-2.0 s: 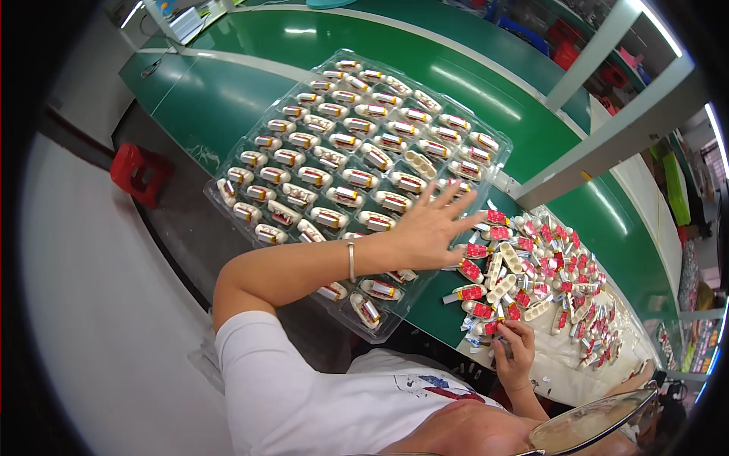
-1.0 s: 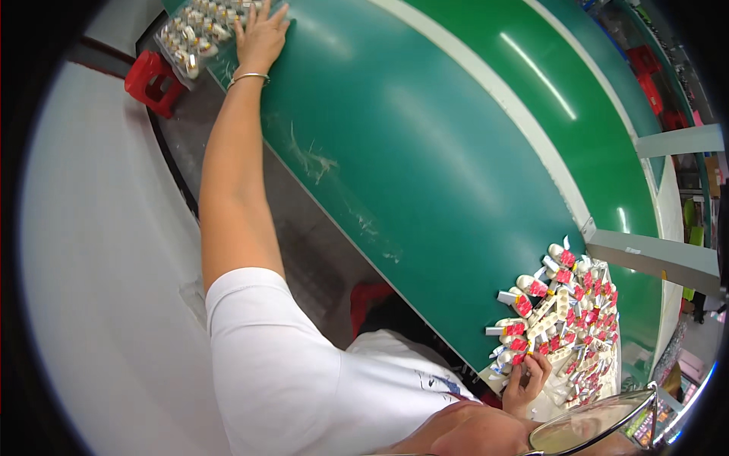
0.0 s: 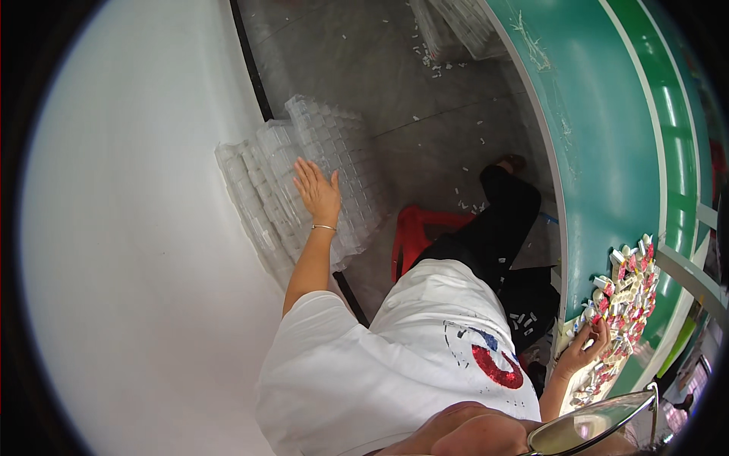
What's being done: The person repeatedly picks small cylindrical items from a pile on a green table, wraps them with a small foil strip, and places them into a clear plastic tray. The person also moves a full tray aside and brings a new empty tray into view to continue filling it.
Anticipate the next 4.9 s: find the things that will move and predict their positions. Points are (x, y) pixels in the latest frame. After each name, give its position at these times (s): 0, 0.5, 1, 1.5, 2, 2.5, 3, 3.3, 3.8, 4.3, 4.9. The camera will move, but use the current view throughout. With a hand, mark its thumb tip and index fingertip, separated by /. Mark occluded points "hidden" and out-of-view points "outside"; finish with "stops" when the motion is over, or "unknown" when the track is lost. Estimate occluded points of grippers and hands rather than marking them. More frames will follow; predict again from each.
clear plastic compartment tray: (336, 165) (388, 158) (428, 145) (438, 156) (459, 153) (486, 144) (488, 180) (477, 162) (439, 125) (497, 92) (534, 90)
clear plastic compartment tray: (327, 171) (383, 160) (419, 145) (334, 151) (326, 144) (305, 138) (335, 157) (335, 170) (330, 182) (341, 186) (341, 186)
left hand: (334, 172)/(308, 160) (386, 150)/(382, 151) (419, 139)/(419, 137) (288, 134)/(297, 136) (265, 134)/(272, 137) (232, 124)/(239, 125) (294, 135)/(287, 143) (315, 161)/(296, 161) (328, 178)/(326, 162) (357, 120)/(360, 121) (336, 15)/(335, 18)
right hand: (589, 327)/(600, 320) (587, 314)/(597, 305) (431, 196)/(430, 195) (474, 160)/(466, 166) (521, 171)/(518, 170) (553, 181)/(551, 180) (544, 181)/(534, 185) (512, 173)/(505, 172) (481, 187)/(482, 184) (612, 232)/(596, 222) (585, 246)/(587, 222)

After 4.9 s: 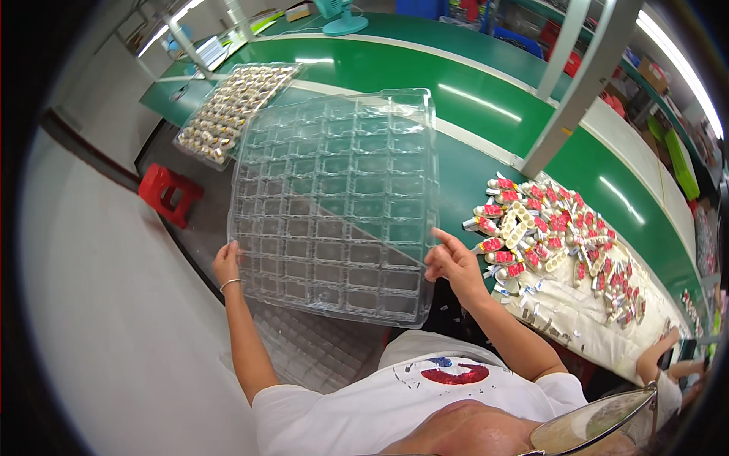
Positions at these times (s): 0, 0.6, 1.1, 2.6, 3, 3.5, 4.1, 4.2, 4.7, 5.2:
clear plastic compartment tray: (336, 205) (348, 171) (398, 174) stops
white capsule with red circuit board and battery: hidden (561, 242) (557, 243) (567, 286) (566, 288) (564, 287) (556, 282) (555, 283) (568, 293) (575, 286)
left hand: (233, 241)/(235, 243) (255, 156)/(242, 149) (502, 290)/(513, 266) (555, 278)/(554, 282) (553, 281)/(550, 281) (553, 278)/(549, 279) (553, 267)/(554, 272) (550, 267)/(551, 272) (558, 280)/(557, 284) (554, 298)/(557, 276)
right hand: (436, 248)/(431, 234) (491, 288)/(487, 282) (558, 273)/(558, 254) (568, 287)/(571, 285) (563, 290)/(568, 293) (561, 290)/(565, 290) (578, 289)/(580, 283) (573, 299)/(571, 292) (569, 293)/(574, 281) (579, 289)/(583, 274)

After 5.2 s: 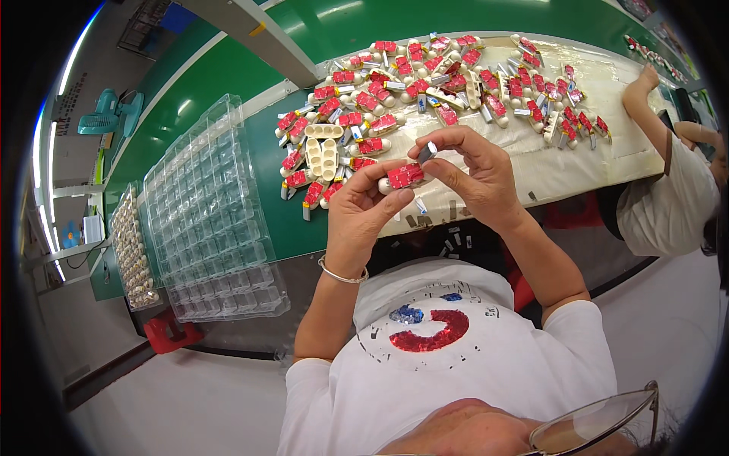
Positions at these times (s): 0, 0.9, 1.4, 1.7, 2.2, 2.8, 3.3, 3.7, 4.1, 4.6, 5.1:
white capsule with red circuit board and battery: (404, 177) (391, 183) (389, 186) (385, 175) (387, 171) (385, 172) (387, 175) (391, 185) (390, 178) (383, 179) (375, 181)
left hand: (410, 196)/(401, 164) (404, 195)/(387, 164) (403, 198)/(389, 168) (370, 186)/(365, 163) (358, 177)/(366, 160) (367, 180)/(368, 161) (373, 189)/(370, 169) (393, 203)/(383, 182) (397, 196)/(385, 165) (380, 182)/(376, 163) (362, 189)/(366, 169)
right hand: (426, 168)/(420, 144) (419, 191)/(402, 169) (420, 189)/(403, 172) (413, 197)/(407, 153) (412, 192)/(415, 170) (406, 185)/(412, 181) (407, 195)/(415, 182) (410, 198)/(402, 164) (407, 183)/(394, 158) (402, 173)/(392, 169) (398, 170)/(385, 168)

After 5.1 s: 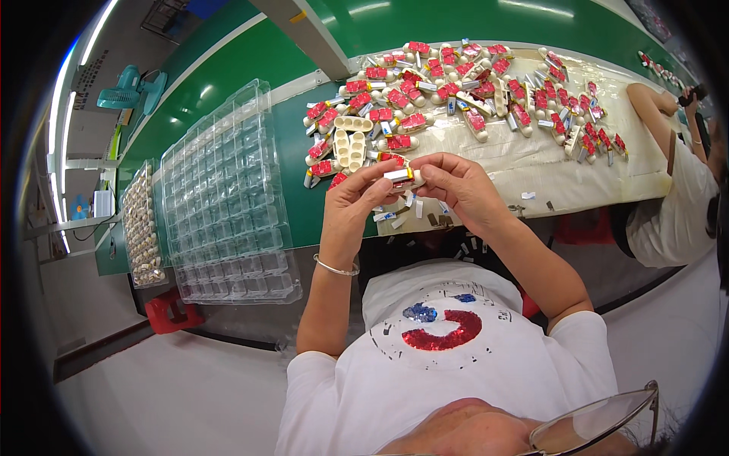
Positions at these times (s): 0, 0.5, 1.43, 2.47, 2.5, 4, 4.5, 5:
white capsule with red circuit board and battery: (401, 177) (247, 147) (249, 99) (252, 91) (245, 95) (236, 99) stops
white capsule with red circuit board and battery: hidden (418, 126) (434, 146) (441, 136) (439, 140) (438, 170) (424, 171) (431, 199)
left hand: (388, 183)/(392, 164) (260, 152)/(254, 141) (246, 107)/(248, 98) (243, 97)/(245, 94) (244, 96)/(245, 94) (281, 158)/(249, 134) (359, 152)/(339, 110) (428, 174)/(436, 168)
right hand: (425, 168)/(411, 165) (425, 134)/(417, 114) (445, 137)/(432, 134) (456, 132)/(450, 117) (456, 134)/(450, 120) (454, 161)/(446, 152) (444, 156)/(438, 146) (444, 167)/(439, 159)

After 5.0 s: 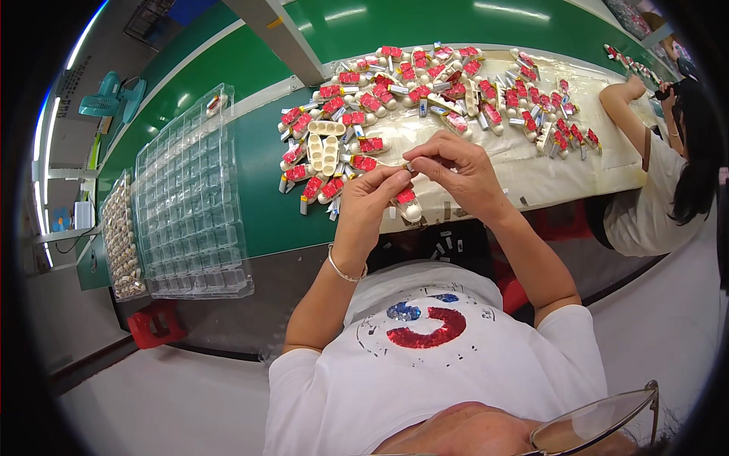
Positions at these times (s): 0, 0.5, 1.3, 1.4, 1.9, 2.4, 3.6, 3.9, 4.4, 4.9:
white capsule with red circuit board and battery: (406, 198) (402, 197) (406, 191) (405, 190) (377, 191) (394, 192) (387, 164) (388, 166) (392, 168) (412, 159)
left hand: (402, 175)/(410, 169) (401, 174)/(406, 173) (402, 169)/(407, 169) (402, 168)/(407, 168) (380, 165)/(395, 166) (393, 160)/(411, 162) (396, 184)/(383, 156) (395, 186)/(383, 157) (398, 189)/(387, 159) (384, 182)/(377, 163)
right hand: (417, 167)/(412, 159) (419, 173)/(419, 167) (420, 163)/(415, 156) (422, 158)/(417, 153) (439, 174)/(428, 161) (419, 170)/(414, 150) (417, 175)/(408, 154) (418, 177)/(411, 156) (427, 181)/(406, 159) (417, 188)/(411, 143)

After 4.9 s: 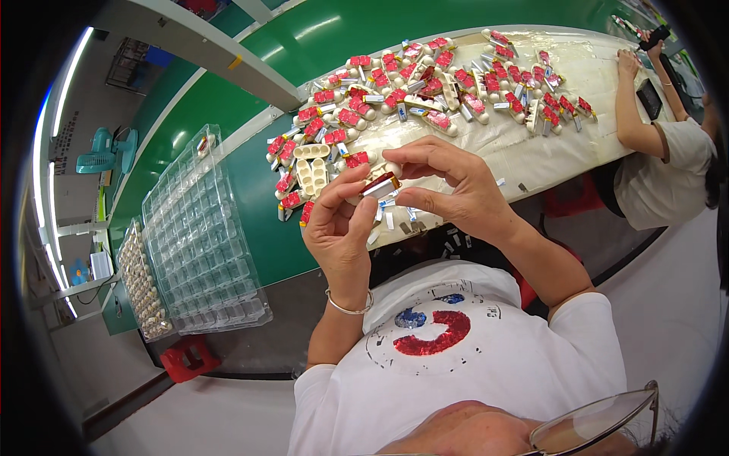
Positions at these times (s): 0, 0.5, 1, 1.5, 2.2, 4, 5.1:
white capsule with red circuit board and battery: (380, 180) (388, 182) (373, 178) (372, 183) (347, 210) (199, 164) (199, 164)
white capsule with red circuit board and battery: hidden hidden hidden hidden hidden (404, 158) (390, 208)
left hand: (370, 199)/(358, 182) (376, 201)/(363, 185) (353, 188)/(353, 172) (369, 196)/(358, 175) (388, 206)/(380, 181) (406, 156)/(401, 140) (382, 183)/(391, 185)
right hand: (401, 201)/(387, 156) (397, 190)/(385, 166) (393, 185)/(394, 170) (398, 187)/(406, 181) (392, 193)/(381, 174) (411, 169)/(413, 145) (400, 180)/(399, 175)

